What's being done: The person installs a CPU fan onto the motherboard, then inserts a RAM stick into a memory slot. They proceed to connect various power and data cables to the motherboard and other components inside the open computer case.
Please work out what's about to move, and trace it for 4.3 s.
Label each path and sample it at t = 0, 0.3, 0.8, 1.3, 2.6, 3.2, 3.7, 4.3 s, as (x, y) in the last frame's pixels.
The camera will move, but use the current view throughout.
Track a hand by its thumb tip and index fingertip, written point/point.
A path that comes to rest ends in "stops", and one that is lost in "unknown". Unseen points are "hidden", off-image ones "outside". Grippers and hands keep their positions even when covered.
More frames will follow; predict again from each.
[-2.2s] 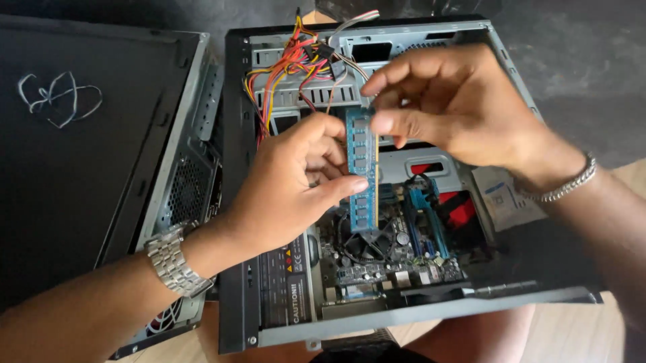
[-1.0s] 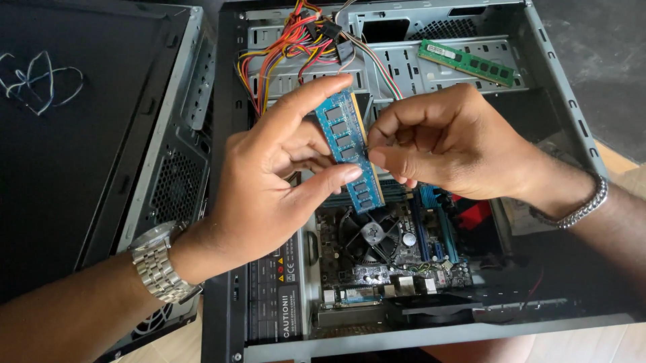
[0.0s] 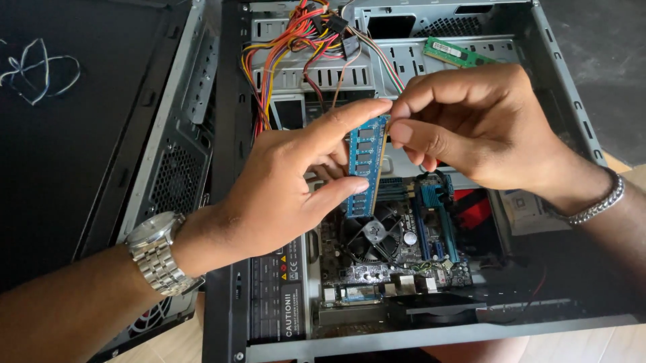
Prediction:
blue RAM stick: (366, 165) (365, 164) (346, 126) (360, 158) (361, 148) (349, 154) (341, 151) (342, 180)
left hand: (367, 188)/(378, 105) (367, 184)/(376, 104) (357, 145)/(336, 58) (365, 176)/(376, 95) (345, 142)/(324, 98) (375, 242)/(350, 170) (324, 138)/(327, 131) (333, 195)/(307, 194)
right hand: (393, 129)/(395, 135) (386, 135)/(394, 140) (373, 159)/(379, 161) (392, 127)/(388, 116) (387, 161)/(382, 151) (354, 169)/(355, 161) (368, 168)/(367, 164) (382, 189)/(377, 190)

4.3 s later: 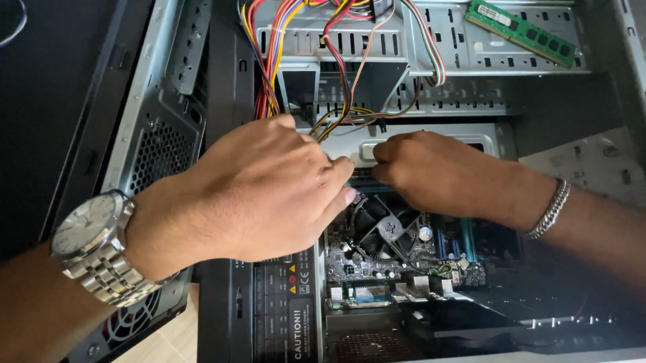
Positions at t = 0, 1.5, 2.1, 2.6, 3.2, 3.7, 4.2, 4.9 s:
blue RAM stick: (361, 174) (396, 188) (389, 182) (390, 196) (390, 196) (390, 196) (390, 196) hidden
green RAM stick: (521, 33) (521, 33) (521, 33) (521, 33) (511, 11) (432, 97) (439, 93) (415, 139)
left hand: (352, 194)/(319, 189) (351, 236)/(306, 213) (348, 246)/(313, 199) (336, 240)/(310, 206) (388, 199)/(382, 170) (406, 126)/(387, 140) (422, 163)/(401, 150) (408, 217)/(471, 33)
right hand: (399, 181)/(393, 181) (393, 181)/(427, 188) (411, 177)/(433, 174) (429, 175)/(441, 162) (527, 21)/(524, 11) (458, 73)/(481, 48) (499, 17)/(487, 8) (459, 55)/(442, 69)

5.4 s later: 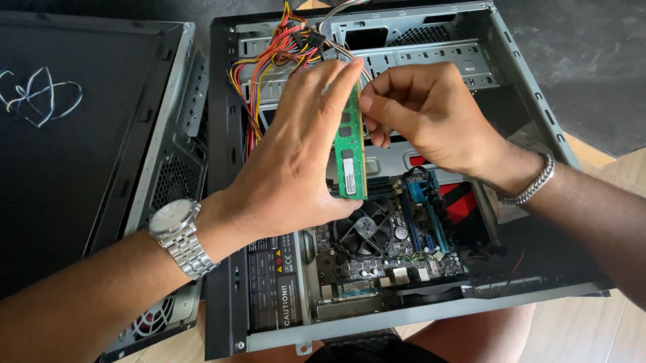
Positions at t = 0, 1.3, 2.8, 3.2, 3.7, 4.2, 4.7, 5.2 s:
green RAM stick: (350, 139) (341, 137) (332, 122) (340, 144) (329, 119) (341, 146) hidden (309, 123)
left hand: (372, 200)/(356, 63) (375, 193)/(351, 57) (371, 184)/(326, 43) (374, 208)/(359, 68) (364, 177)/(324, 34) (373, 207)/(355, 67) (327, 136)/(361, 82) (338, 129)/(335, 98)
right hand: (360, 103)/(365, 120) (359, 106)/(360, 120) (350, 126)/(354, 138) (359, 106)/(368, 125) (350, 127)/(351, 138) (360, 106)/(367, 124) (362, 127)/(357, 86) (347, 141)/(351, 128)

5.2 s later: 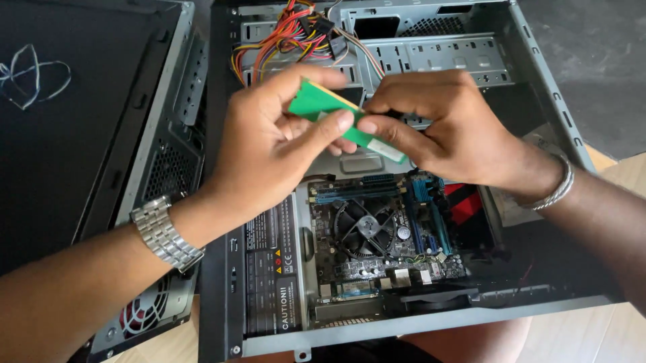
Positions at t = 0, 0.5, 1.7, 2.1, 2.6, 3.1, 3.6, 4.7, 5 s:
green RAM stick: (348, 121) (340, 120) (342, 180) (342, 181) (342, 181) (346, 184) (358, 185) stops
left hand: (351, 123)/(349, 89) (350, 134)/(330, 65) (297, 186)/(295, 213) (300, 198)/(289, 215) (307, 198)/(288, 216) (322, 202)/(291, 220) (323, 204)/(295, 221) (334, 198)/(318, 208) (285, 61)/outside
right hand: (360, 136)/(364, 123) (350, 154)/(356, 75) (384, 181)/(391, 190) (381, 180)/(384, 192) (382, 183)/(384, 197) (393, 177)/(398, 196) (378, 183)/(393, 186) (382, 184)/(380, 172) (369, 77)/(384, 47)

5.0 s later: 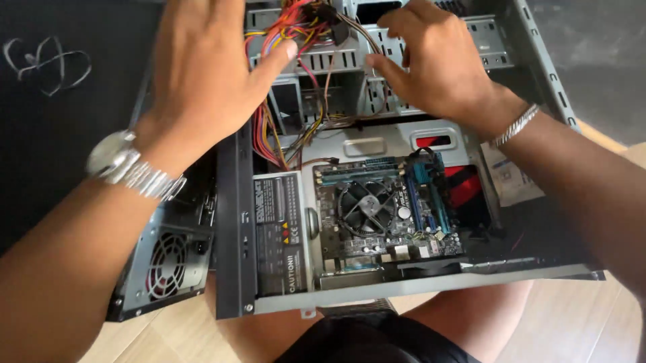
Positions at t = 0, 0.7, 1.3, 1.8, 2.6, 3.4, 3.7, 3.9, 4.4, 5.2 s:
bundle of multicolored power cables: (288, 25) (299, 31) (355, 95) (364, 101) (333, 102) (306, 91) (293, 95) (288, 92) (315, 81) (335, 129)
left hand: (290, 43)/outside (305, 50)/(301, 57) (336, 137)/(319, 157) (342, 141)/(319, 148) (332, 129)/(326, 124) (315, 67)/(321, 97) (300, 53)/(300, 88) (292, 43)/(297, 80) (313, 58)/(337, 67) (283, 52)/(289, 71)
right hand: (371, 59)/(385, 29) (401, 35)/outside (387, 64)/(395, 49) (393, 106)/(399, 85) (328, 131)/(343, 150) (324, 141)/(327, 121) (323, 151)/(330, 133) (317, 154)/(312, 133) (346, 116)/(315, 88) (413, 151)/(410, 146)

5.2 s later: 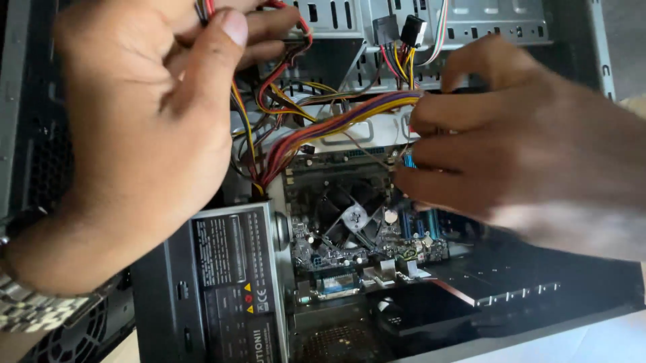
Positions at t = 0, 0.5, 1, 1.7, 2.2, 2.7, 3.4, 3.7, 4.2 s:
bundle of multicolored power cables: (318, 123) (337, 126) (338, 179) (321, 121) (297, 103) (302, 90) (322, 81) stops
left hand: (235, 7)/(248, 45) (292, 98)/(329, 97) (335, 142)/(370, 118) outside/(254, 69) (266, 23)/(252, 66) (265, 35)/(279, 57) (281, 74)/(268, 83) (290, 76)/(284, 79) (285, 76)/(287, 73)
right hand: (430, 169)/(427, 164) (422, 231)/(420, 208) outside (413, 157)/(427, 168) (384, 137)/(399, 154) (378, 143)/(390, 156) (380, 138)/(387, 152) (368, 149)/(376, 156) (380, 145)/(385, 156)

